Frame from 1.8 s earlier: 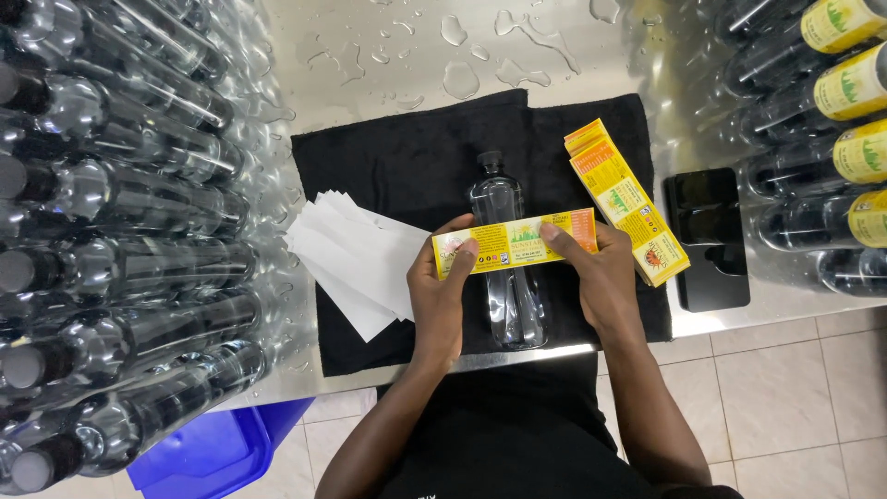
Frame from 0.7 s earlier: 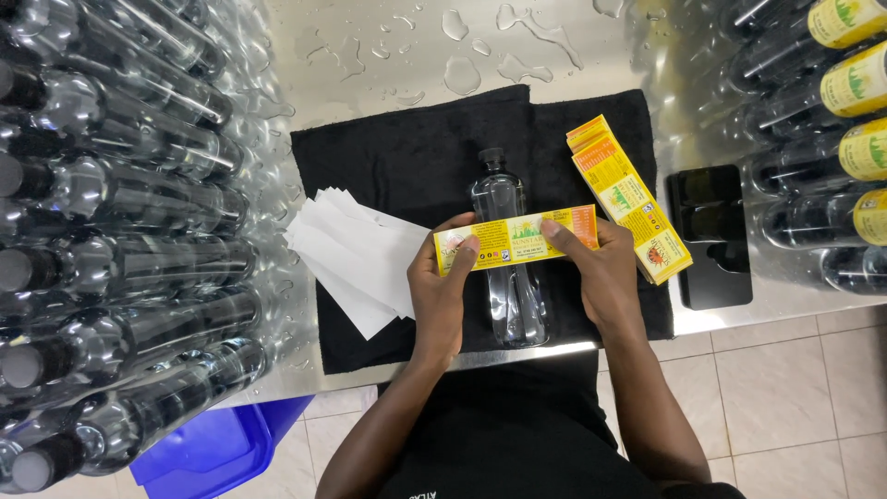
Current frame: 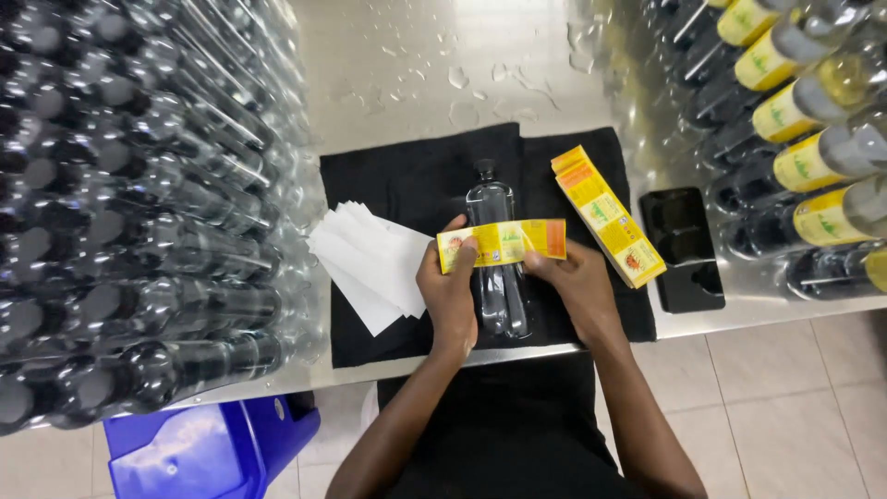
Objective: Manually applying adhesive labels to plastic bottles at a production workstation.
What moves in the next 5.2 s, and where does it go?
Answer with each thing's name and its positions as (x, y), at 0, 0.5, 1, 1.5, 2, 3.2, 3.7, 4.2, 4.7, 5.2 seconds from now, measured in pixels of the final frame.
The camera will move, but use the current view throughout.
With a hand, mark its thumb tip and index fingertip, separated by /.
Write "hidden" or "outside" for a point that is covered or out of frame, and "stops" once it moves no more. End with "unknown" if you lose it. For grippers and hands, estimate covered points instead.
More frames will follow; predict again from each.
clear plastic bottle with black cap: (496, 252) (548, 272) (519, 287) (501, 309) (484, 317) (489, 294) (499, 292) (503, 287) (508, 288) (513, 291)
yellow adhesive label: (502, 243) (551, 302) (515, 323) (500, 326) (484, 331) (484, 305) (495, 301) (499, 296) (502, 295) (510, 295)
left hand: (476, 239)/(465, 219) (483, 278)/(448, 235) (480, 324)/(498, 264) (445, 337)/(498, 252) (438, 347)/(470, 221) (533, 335)/(506, 260) (545, 335)/(507, 246) (524, 297)/(498, 232) (521, 285)/(498, 234) (525, 288)/(504, 243)
right hand: (522, 253)/(528, 251) (511, 329)/(499, 294) (508, 318)/(546, 274) (497, 334)/(535, 287) (483, 362)/(508, 317) (502, 362)/(512, 311) (500, 353)/(528, 303) (499, 348)/(535, 299) (500, 340)/(544, 293) (507, 335)/(554, 293)

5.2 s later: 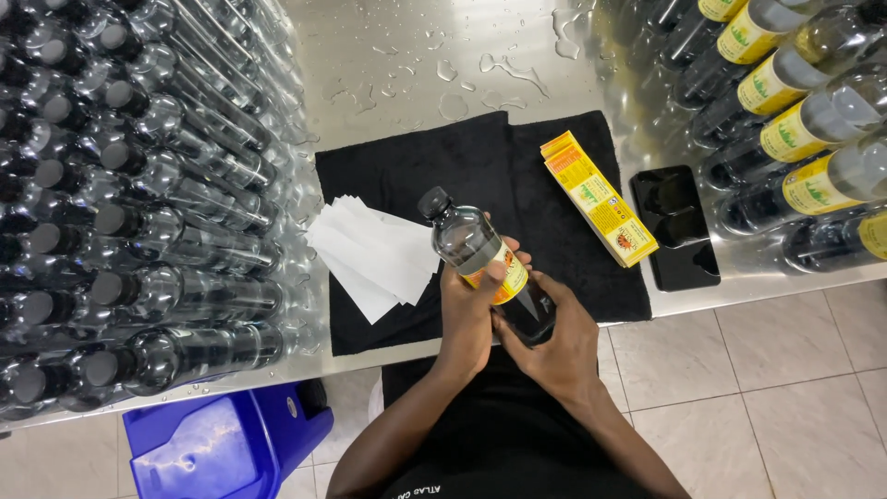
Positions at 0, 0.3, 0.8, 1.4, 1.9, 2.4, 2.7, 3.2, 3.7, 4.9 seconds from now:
clear plastic bottle with black cap: (489, 268) (531, 279) (867, 308) (862, 244) (843, 240) stops
yellow adhesive label: (493, 276) (538, 291) (826, 306) (830, 249) stops
clear plastic bottle with black cap: (190, 353) (190, 353) (190, 353) (190, 353) (190, 353) (190, 353) (190, 353) (229, 376) (399, 273) (468, 224)
left hand: (506, 267)/(489, 227) (555, 309)/(528, 240) (669, 398)/(653, 285) (627, 350)/(610, 274) (552, 316)/(549, 259) (474, 354)/(490, 281) (404, 391)/(419, 335) (249, 330)/(178, 383) (461, 305)/(370, 264) (474, 267)/(465, 239)
right hand: (496, 318)/(540, 275) (522, 322)/(566, 282) (748, 306)/(817, 299) (774, 269)/(826, 271) (730, 281)/(792, 277) (465, 369)/(451, 247) (419, 279)/(411, 212) (463, 321)/(461, 296) (476, 321)/(477, 280) (477, 290)/(503, 242)

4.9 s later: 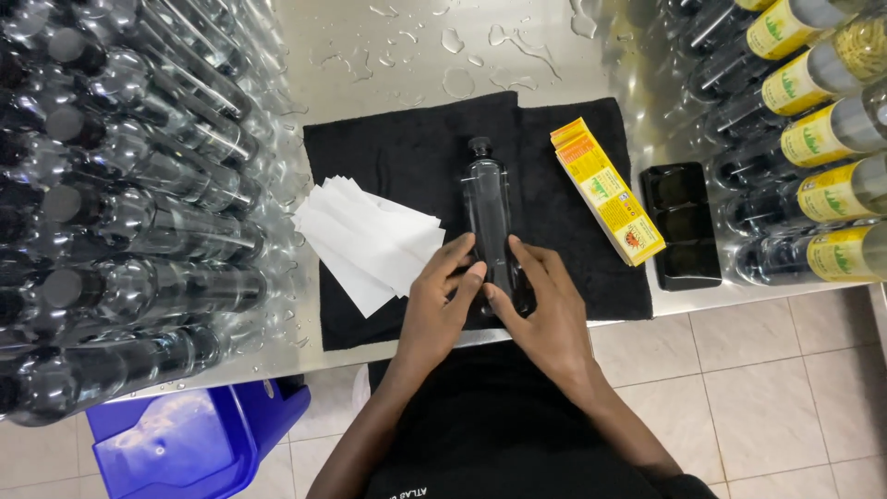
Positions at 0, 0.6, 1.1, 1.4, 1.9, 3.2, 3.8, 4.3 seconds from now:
yellow adhesive label: (610, 198) (610, 198) (609, 194) (602, 195) (567, 258) (506, 274) (549, 319) (588, 275)
white label backing strip: hidden hidden hidden hidden (565, 255) (563, 323) (528, 360) (463, 308)
left hand: (486, 267)/(474, 233) (481, 268)/(470, 230) (457, 264)/(459, 231) (466, 266)/(469, 235) (506, 259)/(498, 219) (468, 244)/(449, 226) (541, 313)/(531, 285) (564, 411)/(557, 315)
right hand: (485, 288)/(513, 238) (552, 258)/(575, 224) (602, 228)/(604, 214) (617, 222)/(613, 218) (601, 269)/(614, 257) (600, 372)/(597, 344) (587, 317)/(585, 308) (562, 352)/(559, 341)

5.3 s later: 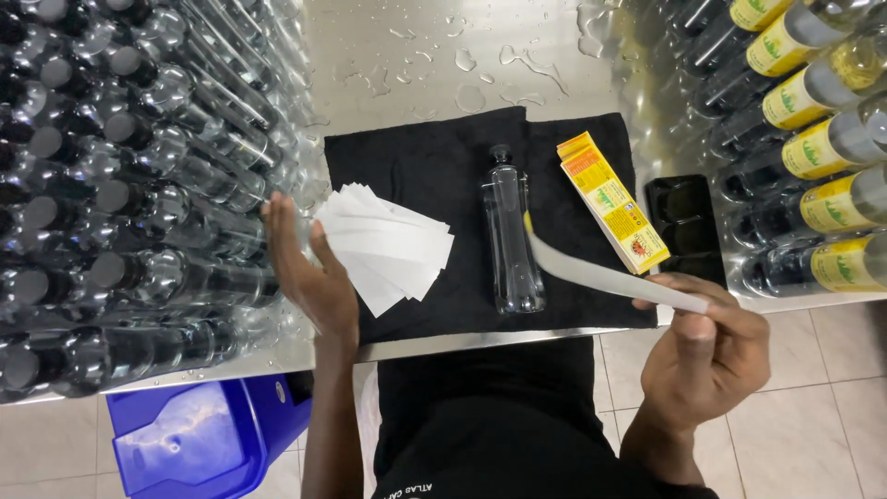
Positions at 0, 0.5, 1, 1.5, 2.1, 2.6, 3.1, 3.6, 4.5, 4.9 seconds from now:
yellow adhesive label: (596, 276) (497, 287) (516, 255) (525, 241) (520, 211) (519, 211) (519, 213) (519, 214) (517, 212) (509, 220)
left hand: (314, 226)/(297, 205) (458, 260)/(458, 251) (471, 258)/(470, 246) (482, 244)/(479, 244) (483, 205)/(472, 195) (481, 207)/(467, 202) (484, 206)/(470, 203) (486, 209)/(472, 203) (491, 208)/(477, 212) (482, 211)/(467, 224)
right hand: (694, 319)/(696, 307) (548, 335)/(544, 323) (611, 300)/(567, 285) (561, 237)/(564, 249) (547, 206)/(549, 211) (545, 206)/(548, 212) (547, 207)/(551, 214) (548, 209)/(550, 215) (535, 211)/(539, 217) (529, 260)/(539, 224)

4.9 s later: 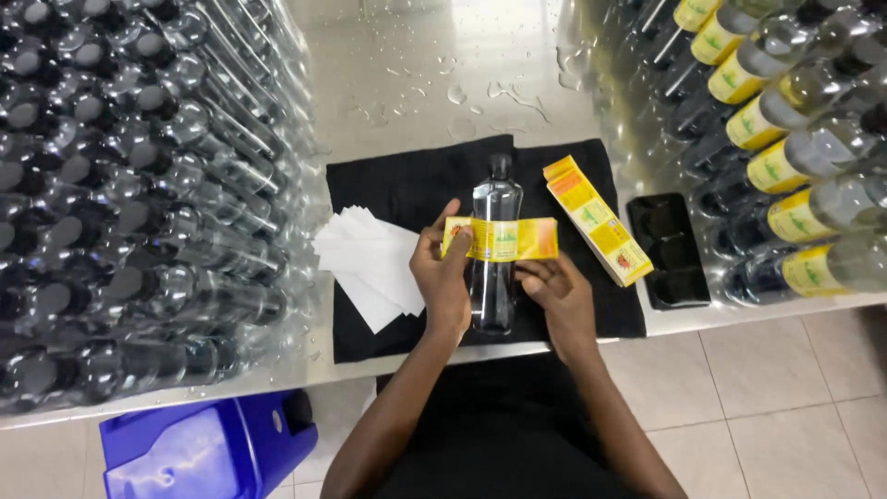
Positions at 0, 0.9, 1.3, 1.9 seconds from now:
clear plastic bottle with black cap: (495, 247) (497, 285) (483, 300) (482, 291)
yellow adhesive label: (500, 240) (516, 310) (503, 322) (498, 309)
left hand: (475, 232)/(462, 245) (472, 326)/(490, 275) (536, 344)/(498, 259) (516, 317)/(486, 243)
right hand: (521, 277)/(530, 245) (482, 338)/(529, 272) (489, 331)/(532, 285) (484, 372)/(506, 286)

